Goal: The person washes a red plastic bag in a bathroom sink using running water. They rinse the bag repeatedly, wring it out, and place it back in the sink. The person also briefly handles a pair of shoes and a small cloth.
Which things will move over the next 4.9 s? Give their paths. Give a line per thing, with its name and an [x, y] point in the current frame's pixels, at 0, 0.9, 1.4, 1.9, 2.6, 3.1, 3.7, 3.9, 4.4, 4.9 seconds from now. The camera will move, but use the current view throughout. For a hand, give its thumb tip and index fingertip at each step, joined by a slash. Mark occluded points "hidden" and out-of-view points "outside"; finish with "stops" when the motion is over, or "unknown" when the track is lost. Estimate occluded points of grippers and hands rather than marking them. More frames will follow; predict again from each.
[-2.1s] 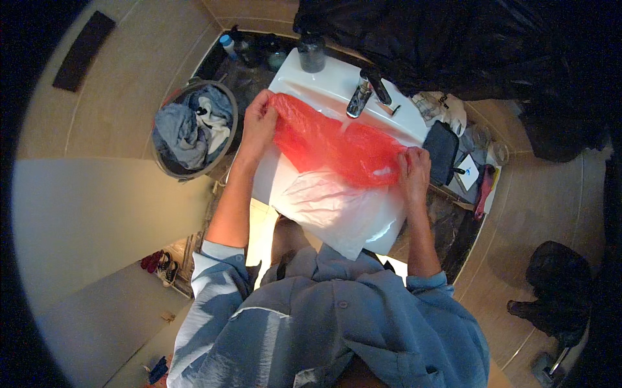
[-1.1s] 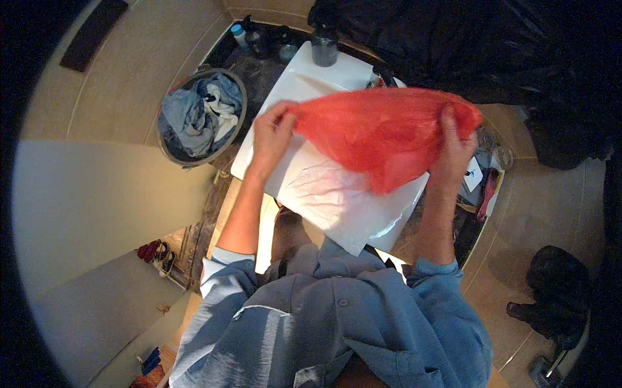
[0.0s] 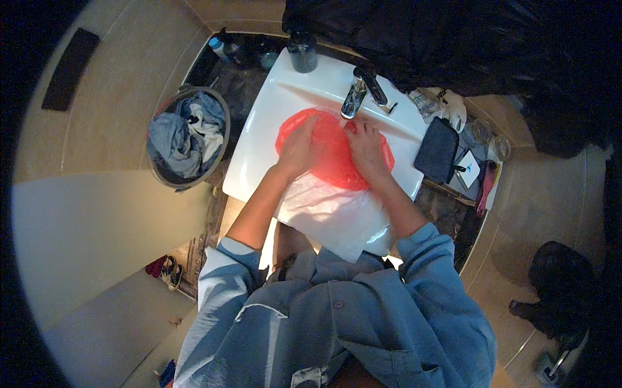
red plastic bag: [334, 149] [341, 159] [341, 153] [365, 111] [279, 188] [299, 191] [297, 187] [298, 190] [298, 193] [325, 194]
left hand: [318, 142]/[315, 121] [341, 129]/[335, 120] [288, 127]/[285, 120] [220, 60]/[207, 52] [197, 170]/[196, 163] [287, 178]/[292, 157] [328, 183]/[318, 185] [326, 181]/[319, 187] [328, 192]/[325, 194] [324, 173]/[320, 175]
right hand: [354, 140]/[348, 125] [351, 131]/[353, 131] [401, 139]/[401, 134] [494, 136]/[492, 129] [324, 168]/[327, 156] [354, 179]/[354, 177] [339, 166]/[343, 166] [329, 164]/[331, 167] [348, 167]/[338, 171] [359, 155]/[353, 143]

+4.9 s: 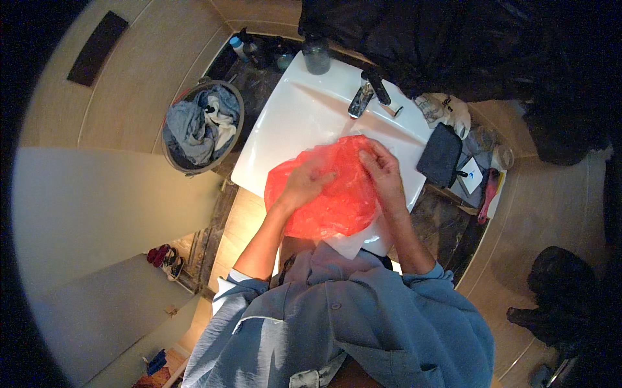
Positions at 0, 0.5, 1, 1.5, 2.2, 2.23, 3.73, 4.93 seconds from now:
red plastic bag: [328, 189] [323, 168] [304, 164] [323, 166] [311, 160] [312, 159] [336, 153] [311, 143]
left hand: [329, 169]/[326, 171] [248, 146]/[252, 149] [256, 133]/[259, 131] [266, 170]/[247, 127] [265, 152]/[269, 117] [268, 156]/[271, 118] [324, 143]/[324, 135] [236, 122]/[240, 113]
right hand: [363, 153]/[359, 142] [413, 167]/[411, 158] [348, 156]/[346, 140] [395, 129]/[388, 130] [322, 166]/[318, 160] [316, 166]/[313, 161] [370, 137]/[362, 123] [404, 121]/[408, 125]

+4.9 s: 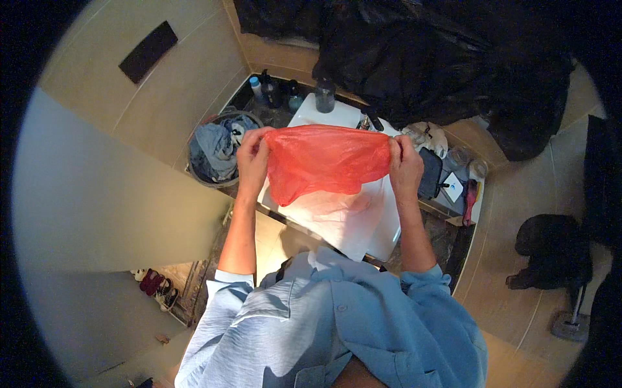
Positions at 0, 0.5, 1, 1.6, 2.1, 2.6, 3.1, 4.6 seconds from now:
red plastic bag: [326, 159] [329, 157] [319, 179] [319, 180] [329, 173] [332, 178] [326, 169] [306, 131]
left hand: [267, 139]/[271, 133] [280, 129]/[290, 130] [300, 146]/[309, 132] [298, 155]/[291, 138] [321, 170]/[319, 153] [316, 144]/[314, 145] [309, 123]/[308, 126] [283, 98]/[278, 80]
right hand: [394, 141]/[397, 144] [385, 160]/[385, 157] [325, 151]/[325, 141] [336, 140]/[342, 128] [358, 119]/[352, 122] [349, 124]/[348, 129] [339, 125]/[343, 118] [354, 137]/[359, 132]

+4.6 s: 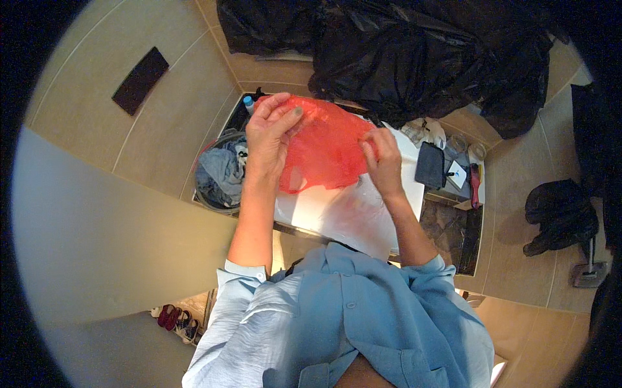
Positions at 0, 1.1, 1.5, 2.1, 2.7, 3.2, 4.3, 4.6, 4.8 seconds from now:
red plastic bag: [321, 144] [332, 136] [328, 153] [338, 159] [337, 165] [331, 164] [298, 163] stops
left hand: [298, 113]/[287, 96] [264, 121]/[253, 107] [327, 148]/[325, 136] [313, 159]/[310, 155] [339, 148]/[336, 139] [321, 139]/[318, 137] [239, 124]/[236, 119] [218, 132]/[216, 127] [203, 130]/[200, 127]
right hand: [365, 143]/[369, 137] [383, 116]/[375, 103] [359, 150]/[351, 133] [390, 138]/[393, 129] [355, 142]/[357, 118] [344, 155]/[342, 141] [345, 190]/[339, 182] [343, 176]/[339, 173] [374, 162]/[368, 165]

